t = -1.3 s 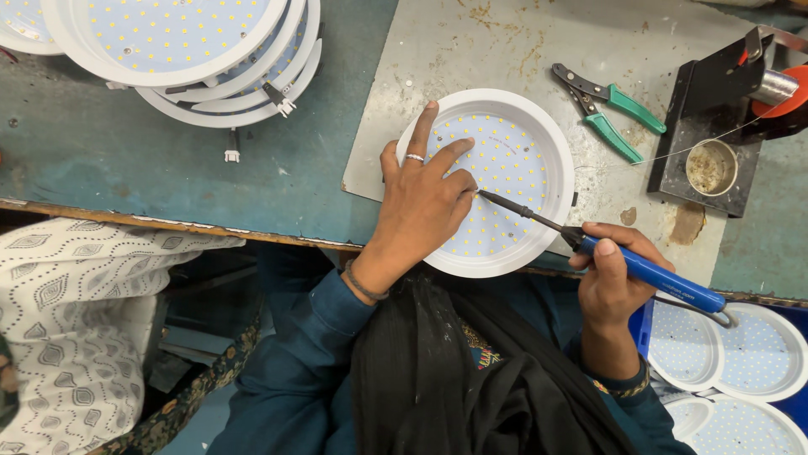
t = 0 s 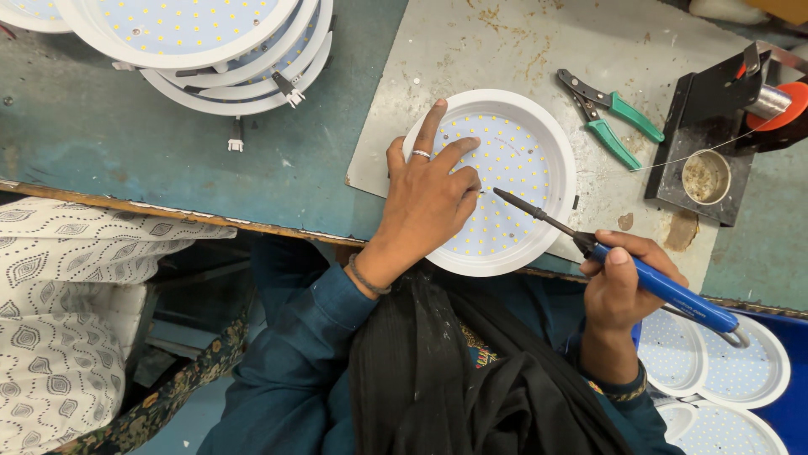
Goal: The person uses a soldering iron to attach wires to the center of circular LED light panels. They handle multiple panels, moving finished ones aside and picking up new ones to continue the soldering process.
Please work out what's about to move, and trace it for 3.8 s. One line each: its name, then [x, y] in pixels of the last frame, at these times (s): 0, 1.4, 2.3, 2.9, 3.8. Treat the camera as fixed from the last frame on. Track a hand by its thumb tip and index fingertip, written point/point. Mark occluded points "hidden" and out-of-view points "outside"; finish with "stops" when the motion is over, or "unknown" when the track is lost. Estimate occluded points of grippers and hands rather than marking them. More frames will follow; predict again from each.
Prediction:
blue soldering iron: [619, 262] [570, 139] [573, 192] [576, 198] [572, 201]
round white LED panel: hidden [484, 150] [479, 194] [487, 192] [488, 192]
left hand: [472, 192]/[469, 192] [435, 88]/[444, 68] [439, 137]/[459, 124] [478, 202]/[474, 199] [489, 204]/[485, 201]
right hand: [621, 252]/[607, 238] [535, 149]/[565, 109] [547, 222]/[567, 175] [551, 225]/[572, 182] [549, 225]/[568, 183]

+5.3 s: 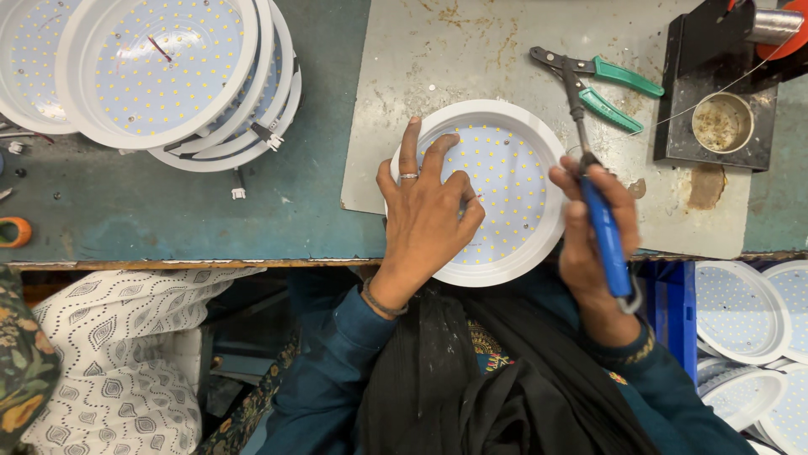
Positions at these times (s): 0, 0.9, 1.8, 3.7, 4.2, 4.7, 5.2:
blue soldering iron: [596, 196] [619, 242] [621, 243] [655, 219] [616, 208] [618, 200] [615, 195]
round white LED panel: [477, 193] outside stops
round white LED panel pair: [158, 57] [158, 57] [158, 57] hidden hidden [211, 75] [187, 91]
right hand: [574, 204]/[593, 170] [597, 224]/[589, 216] [599, 224]/[589, 218] [676, 225]/[661, 199] [625, 214]/[619, 183] [614, 219]/[624, 179] [613, 210]/[620, 173]

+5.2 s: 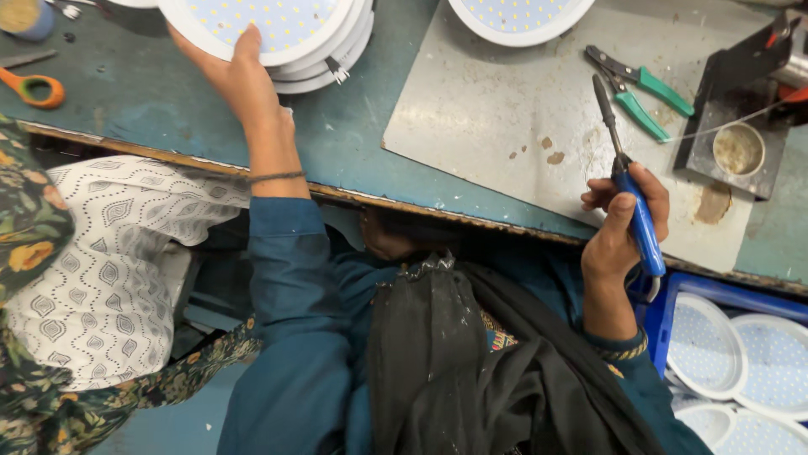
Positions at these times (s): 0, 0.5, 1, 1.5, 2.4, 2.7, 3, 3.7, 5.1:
blue soldering iron: [629, 187] [625, 176] [640, 169] [637, 167] [628, 167] [626, 166] [625, 166] [615, 165] [681, 181]
round white LED panel pair: [259, 13] [285, 54] [366, 81] [499, 164] [521, 167] [523, 164] [521, 163] [515, 162] [517, 155]
left hand: [253, 40]/[174, 12] [252, 60]/[177, 22] [329, 156]/[258, 87] [444, 195]/[418, 134] [511, 180]/[514, 148] [517, 167]/[533, 165] [515, 157]/[520, 154] [535, 173]/[525, 169] unknown
right hand: [627, 197]/[635, 171] [624, 194]/[633, 167] [632, 192]/[654, 157] [584, 190]/[642, 154] [583, 205]/[631, 152] [581, 205]/[629, 152] [581, 204]/[626, 151] [576, 206]/[617, 152] [619, 196]/[688, 165]

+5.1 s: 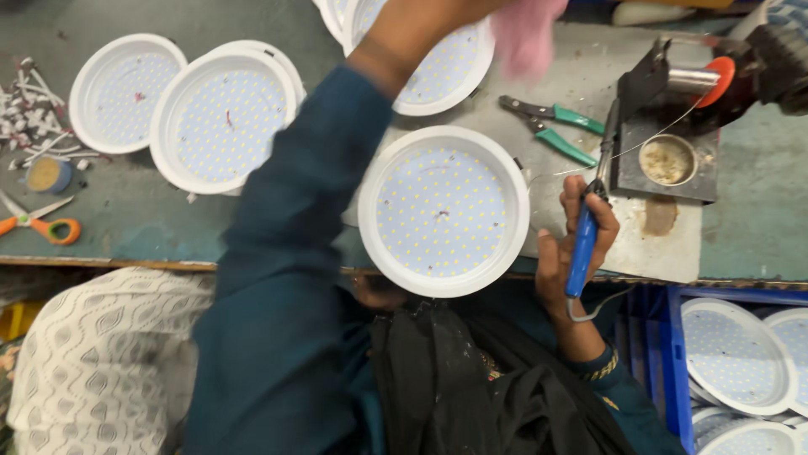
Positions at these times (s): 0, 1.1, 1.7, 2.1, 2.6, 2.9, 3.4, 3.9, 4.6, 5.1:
blue soldering iron: [591, 212] [548, 205] [548, 203] [550, 219] [548, 220] [542, 223] [537, 230] [541, 238] [592, 255] [747, 271]
round white LED panel pair: [443, 211] [444, 201] [446, 202] [456, 217] [451, 223] [452, 220] [454, 222] [461, 225] [457, 234] [466, 230]
pink cloth: hidden [468, 206] [443, 216] [427, 229] [379, 158] [351, 146] stops
right hand: [545, 233]/[589, 198] [515, 235]/[541, 196] [514, 242]/[538, 201] [518, 249]/[540, 207] [518, 249]/[538, 208] [517, 252]/[533, 211] [515, 256]/[527, 220] [516, 268]/[527, 234] [548, 267]/[585, 247] [725, 281]/[761, 256]

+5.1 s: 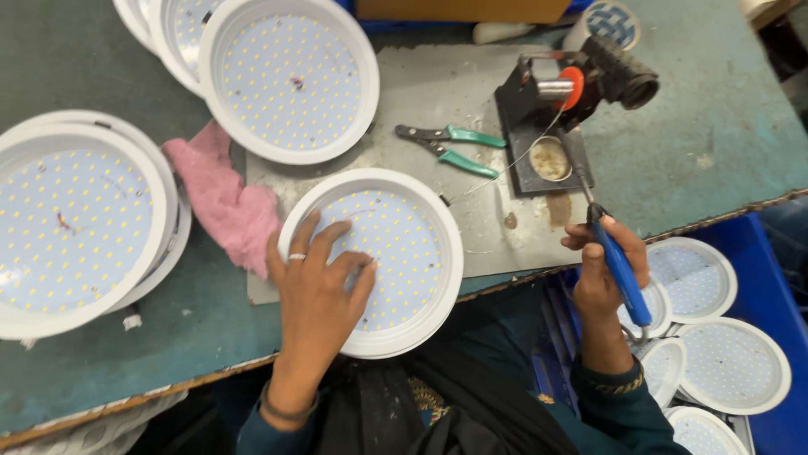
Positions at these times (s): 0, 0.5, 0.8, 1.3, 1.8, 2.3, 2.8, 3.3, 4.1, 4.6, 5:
blue soldering iron: [603, 234] [622, 216] [646, 213] [580, 232] [516, 267] [496, 265] [509, 261] [496, 259] [502, 263] [493, 249] [502, 235]
right hand: [592, 246]/[609, 219] [615, 228]/[635, 202] [625, 221]/[644, 205] [585, 269]/[604, 216] [515, 260]/[506, 258] [486, 255]/[482, 253] [495, 250]/[487, 249] [481, 249]/[477, 250] [483, 255]/[478, 253] [479, 241]/[473, 244] [494, 227]/[483, 231]

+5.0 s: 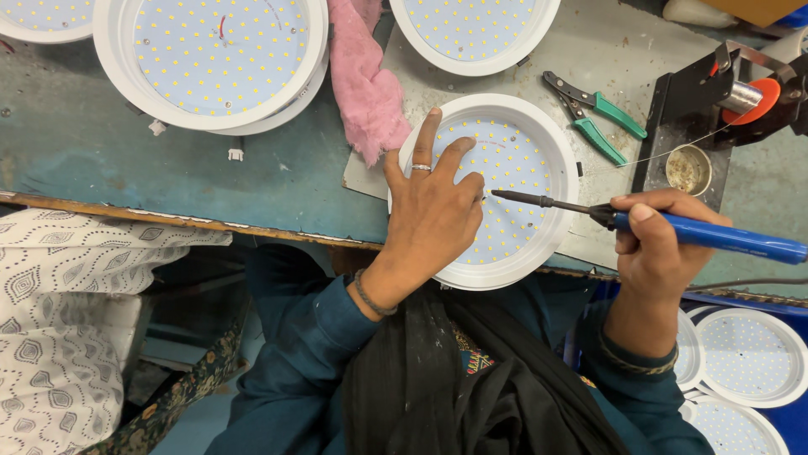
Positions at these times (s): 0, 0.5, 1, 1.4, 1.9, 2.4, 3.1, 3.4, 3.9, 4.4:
blue soldering iron: [646, 222] [635, 229] [635, 230] [636, 233] [650, 221] [649, 148] [620, 153] [594, 166] [589, 219] [571, 231]
round white LED panel pair: [484, 192] [484, 192] [484, 192] [484, 192] [484, 192] [484, 192] [454, 201] [470, 187] [480, 188] [472, 193]
left hand: [476, 202]/[473, 194] [477, 201]/[474, 193] [477, 203]/[474, 193] [477, 202]/[474, 192] [476, 202]/[480, 191] [486, 324]/[473, 295] [383, 235]/[381, 222] [413, 129]/[435, 80] [473, 199]/[485, 189] [481, 205]/[477, 202]
right hand: [643, 211]/[622, 211] [634, 216]/[615, 217] [633, 216]/[616, 218] [635, 218]/[620, 220] [665, 217]/[649, 205] [639, 189]/[656, 144] [607, 185]/[622, 138] [546, 200]/[592, 154] [523, 253]/[584, 225] [512, 259]/[565, 236]

